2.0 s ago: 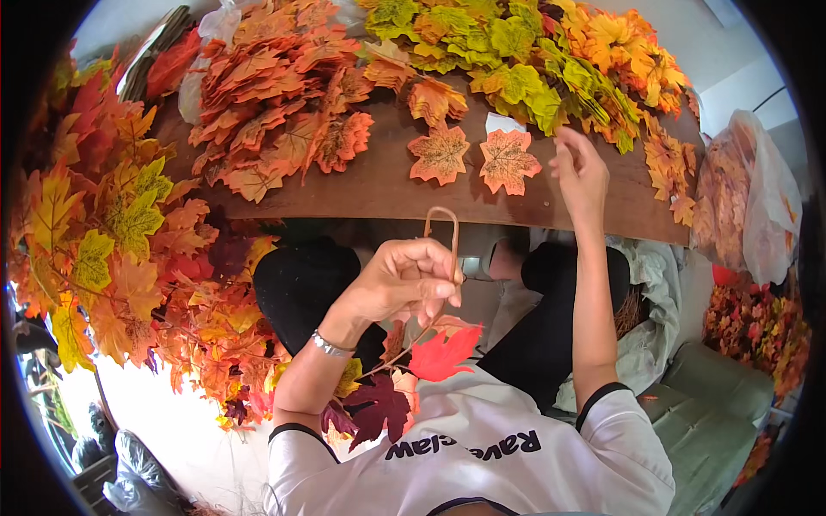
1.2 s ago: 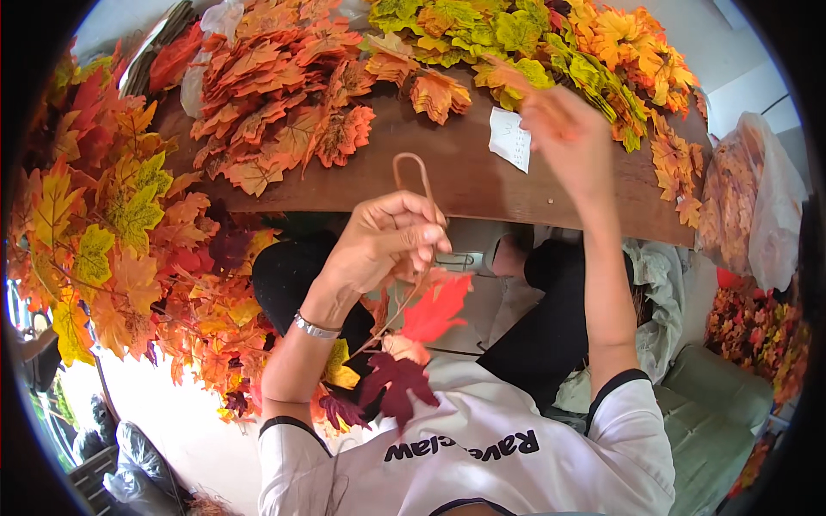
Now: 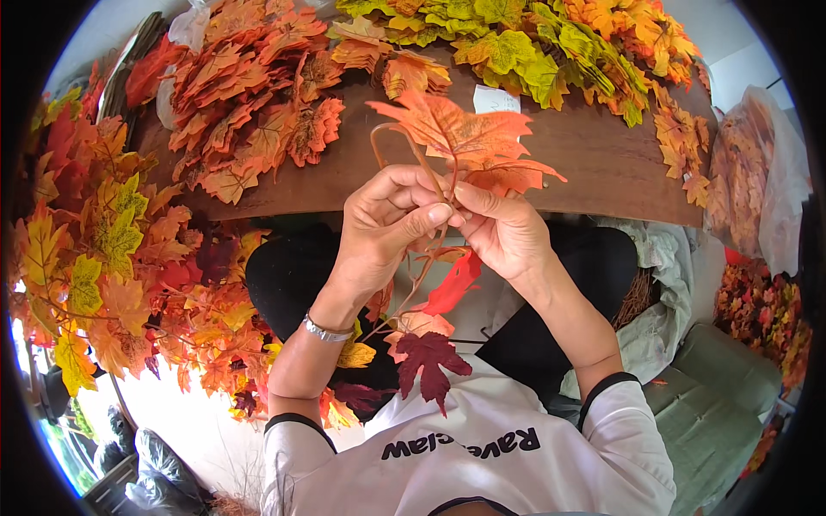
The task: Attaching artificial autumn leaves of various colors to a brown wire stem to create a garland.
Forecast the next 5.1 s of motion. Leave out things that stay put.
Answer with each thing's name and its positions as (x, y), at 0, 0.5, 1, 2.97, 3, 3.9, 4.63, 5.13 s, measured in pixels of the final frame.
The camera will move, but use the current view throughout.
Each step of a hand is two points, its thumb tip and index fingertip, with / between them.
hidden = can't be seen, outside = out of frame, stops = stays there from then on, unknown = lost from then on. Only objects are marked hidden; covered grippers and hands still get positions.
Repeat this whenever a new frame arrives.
brown wire garland stem with leaves: (430, 258) (421, 277) (411, 278) (461, 269) (460, 271) (444, 269) stops
speckled orange leaf pair: (471, 144) (462, 196) (451, 201) (480, 265) (479, 266) hidden hidden hidden
left hand: (440, 209)/(437, 186) (430, 212)/(430, 190) (400, 183)/(414, 172) (469, 242)/(467, 239) (467, 242)/(464, 239) (443, 202)/(442, 191) (441, 209)/(441, 194) (443, 209)/(445, 196)
right hand: (470, 185)/(454, 165) (456, 227)/(460, 192) (463, 201)/(440, 184) (652, 70)/(653, 75) (655, 70)/(655, 72) (475, 177)/(460, 171) (475, 188)/(456, 184) (476, 188)/(458, 184)

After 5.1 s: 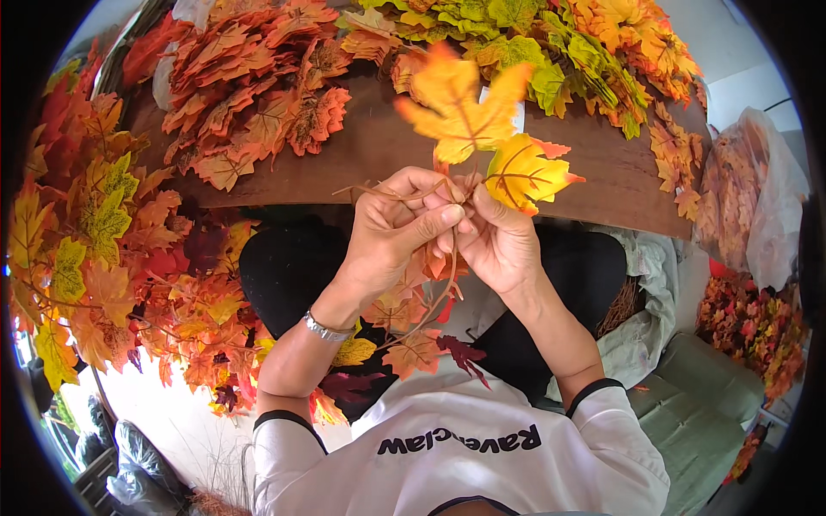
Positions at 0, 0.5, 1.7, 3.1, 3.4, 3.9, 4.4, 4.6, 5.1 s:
brown wire garland stem with leaves: (453, 268) (454, 269) (440, 245) (455, 258) (455, 251) stops
yellow leaf pair with red tips: (490, 139) (511, 148) (487, 193) (504, 283) (495, 277) (466, 297) (460, 303) (461, 302) (456, 309)
orange-red maple leaf pair: hidden hidden hidden (702, 128) (606, 139) (448, 143) (457, 144) (462, 150) (462, 143)
left hand: (452, 207)/(454, 194) (452, 207)/(452, 194) (413, 189)/(420, 155) (475, 243)/(471, 237) (471, 227)/(469, 217) (460, 228)/(457, 217) stops
right hand: (484, 189)/(466, 183) (483, 195)/(461, 190) (510, 213)/(503, 178) (704, 143)/(700, 136) (631, 164)/(618, 155) (494, 187)/(467, 200) stops

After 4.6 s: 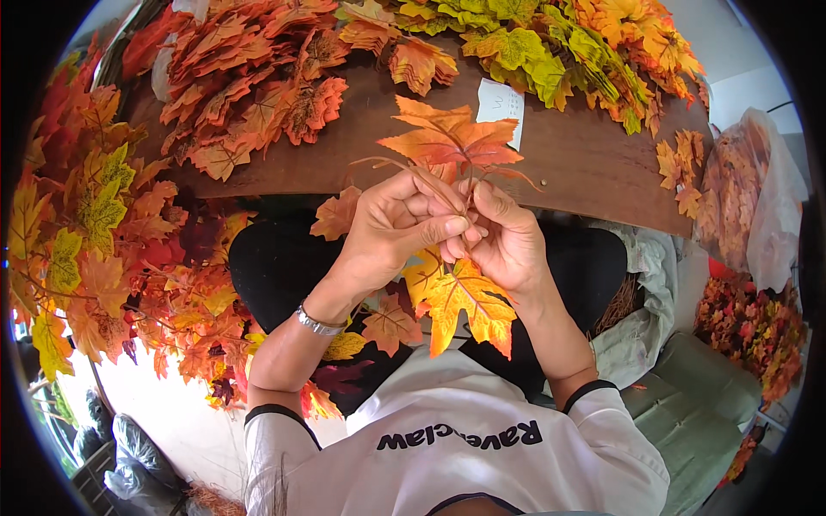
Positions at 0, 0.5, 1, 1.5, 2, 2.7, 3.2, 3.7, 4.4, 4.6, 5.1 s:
brown wire garland stem with leaves: (452, 239) (450, 240) (450, 240) (435, 246) (433, 235) (417, 246) (414, 276) (388, 316) (391, 334) (403, 338) (291, 344)
yellow leaf pair with red tips: (456, 294) (450, 301) (450, 298) (443, 298) (454, 282) (431, 310) (424, 331) (394, 374) (368, 405) (371, 404) (378, 402)
orange-red maple leaf pair: (458, 139) (458, 132) (463, 147) (459, 154) (479, 170) (464, 207) (447, 244) (402, 277) (419, 363) (414, 387) (306, 462)
left hand: (457, 221)/(454, 208) (457, 220)/(455, 205) (456, 220)/(451, 205) (450, 212)/(440, 193) (413, 178)/(417, 162) (361, 161)/(336, 152) (370, 185)/(360, 183) (318, 246)/(344, 218) (391, 376)/(392, 369) (367, 452)/(375, 445) (328, 416)/(323, 406)
right hand: (490, 182)/(457, 188) (493, 182)/(460, 189) (486, 188)/(457, 192) (479, 198)/(454, 197) (476, 209)/(468, 199) (466, 231)/(454, 222) (438, 282)/(428, 263) (408, 305)/(398, 295) (377, 387)/(372, 382) (374, 429)/(363, 425) (318, 436)/(295, 424)

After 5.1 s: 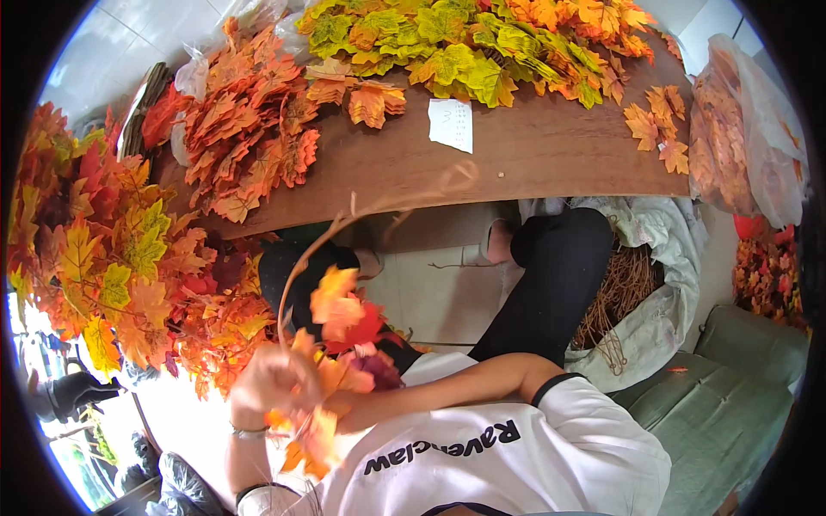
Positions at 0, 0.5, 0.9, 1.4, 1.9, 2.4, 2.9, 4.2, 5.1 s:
brown wire garland stem with leaves: (303, 329) (403, 293) (270, 317) (394, 304) (384, 286) (376, 270) (418, 258) (349, 265) (369, 254)
yellow leaf pair with red tips: (369, 375) (373, 370) (252, 462) (380, 362) (395, 345) (401, 337) (411, 353) hidden (409, 278)
orange-red maple leaf pair: (310, 432) (431, 325) (304, 334) (369, 391) (375, 373) (381, 360) (392, 370) hidden (395, 272)
left hand: (324, 382)/(319, 371) (417, 289)/(414, 283) (284, 445)/(299, 443) (382, 253)/(376, 248) (364, 241)/(354, 239) (367, 236)/(358, 233) (409, 243)/(411, 233) (395, 246)/(400, 231) (402, 232)/(400, 222)
right hand: (329, 418)/(310, 407) (435, 343)/(402, 341) (309, 445)/(287, 447) (451, 307)/(450, 305) (395, 317)/(381, 296) (404, 309)/(395, 286) (424, 231)/(427, 236) outside (461, 133)/(451, 138)

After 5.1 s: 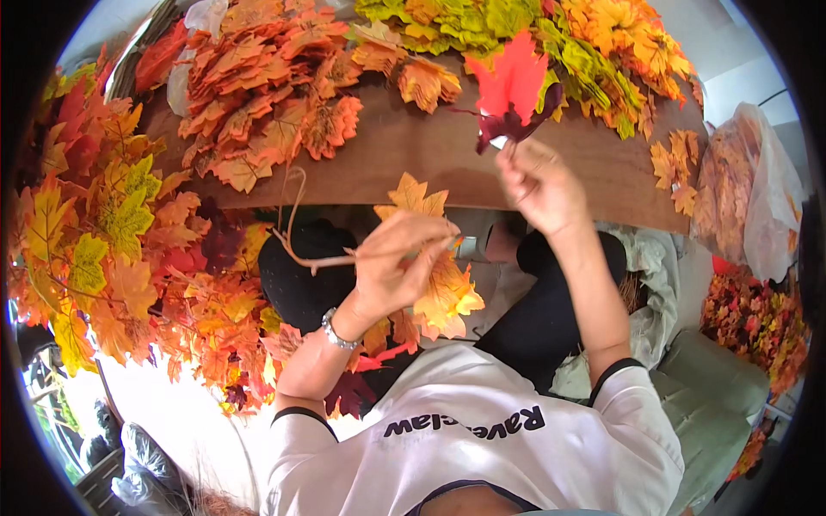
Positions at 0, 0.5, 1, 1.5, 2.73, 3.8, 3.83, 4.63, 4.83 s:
brown wire garland stem with leaves: (407, 264) (442, 266) (436, 264) (436, 259) (414, 300) (399, 272) (403, 272) (415, 267) (413, 268)
yellow leaf pair with red tips: (452, 294) (461, 335) (459, 335) (459, 344) (439, 383) (439, 324) (443, 322) (456, 337) (453, 337)
orange-red maple leaf pair: (436, 286) (437, 317) (436, 325) (432, 335) (407, 364) (410, 337) (411, 334) (424, 342) (422, 342)
red and burgundy leaf pair: (514, 93) (450, 143) (434, 149) (444, 151) (450, 232) (387, 190) stops
speckled orange leaf pair: hidden hidden hidden hidden hidden (518, 69) (612, 105) (407, 159) (415, 158)
left hand: (444, 242)/(447, 233) (439, 247)/(436, 228) (431, 245)/(426, 231) (432, 242)/(427, 231) (419, 271)/(419, 271) (395, 224)/(389, 219) (397, 223)/(391, 219) (409, 227)/(406, 218) (408, 226)/(404, 221)
right hand: (523, 145)/(509, 147) (465, 201)/(455, 217) (451, 211)/(443, 227) (451, 221)/(444, 228) (371, 104)/(370, 101) (494, 156)/(483, 111) (539, 157)/(533, 101) (425, 193)/(415, 195) (422, 200)/(415, 201)

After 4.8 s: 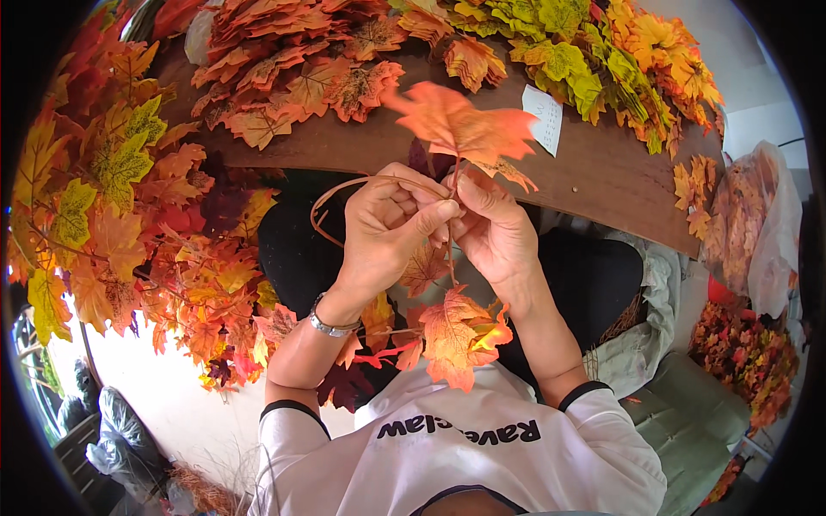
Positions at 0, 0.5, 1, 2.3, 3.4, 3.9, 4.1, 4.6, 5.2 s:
brown wire garland stem with leaves: (449, 252) (445, 252) (435, 271) (449, 286) (466, 281) stops
yellow leaf pair with red tips: (485, 333) (481, 328) (468, 347) (459, 403) (473, 396) stops
orange-red maple leaf pair: (450, 335) (444, 331) (427, 334) (430, 372) (439, 362) stops
red and burgundy leaf pair: (432, 160) (435, 167) (438, 173) (533, 284) (538, 302) stops
speckled orange leaf pair: (467, 132) (465, 163) (429, 224) (452, 296) (452, 299) (456, 290) stops
golden orange leaf pair: hidden hidden hidden (536, 146) (476, 180) (480, 177) (476, 179) (479, 177) (474, 183)
left hand: (450, 205)/(445, 198) (442, 204)/(433, 196) (387, 203)/(382, 180) (448, 254)/(439, 218) (445, 246)/(455, 199) (448, 229)/(464, 199) (453, 230)/(465, 205) (454, 233)/(463, 207) (426, 248)/(463, 201)
right hand: (470, 178)/(459, 178) (465, 197)/(455, 183) (447, 251)/(443, 208) (541, 163)/(526, 157) (509, 199)/(483, 206) (506, 197)/(479, 202) (505, 199)/(476, 202) (507, 201)/(479, 200) (499, 205)/(479, 208)

